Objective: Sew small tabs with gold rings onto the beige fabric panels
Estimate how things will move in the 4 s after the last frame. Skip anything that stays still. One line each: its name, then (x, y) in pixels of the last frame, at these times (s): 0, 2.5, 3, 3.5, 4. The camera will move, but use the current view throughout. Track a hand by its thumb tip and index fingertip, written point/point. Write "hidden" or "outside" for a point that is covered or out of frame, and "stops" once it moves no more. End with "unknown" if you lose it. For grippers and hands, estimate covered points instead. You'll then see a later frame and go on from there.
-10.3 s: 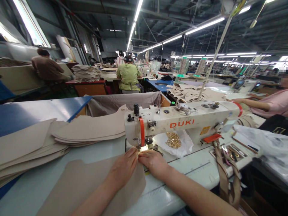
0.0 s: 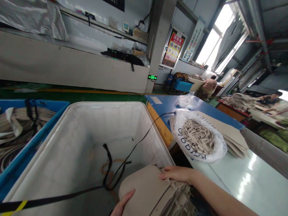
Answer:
beige fabric panel: (227, 132) (227, 132) (230, 122) (235, 123) (250, 200)

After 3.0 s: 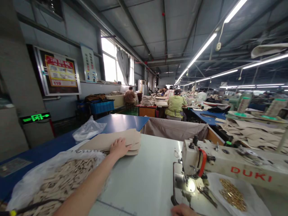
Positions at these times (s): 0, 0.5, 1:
beige fabric panel: (110, 141) (113, 140) (149, 194)
left hand: (133, 141)/(131, 136) (128, 144)/(131, 141) outside

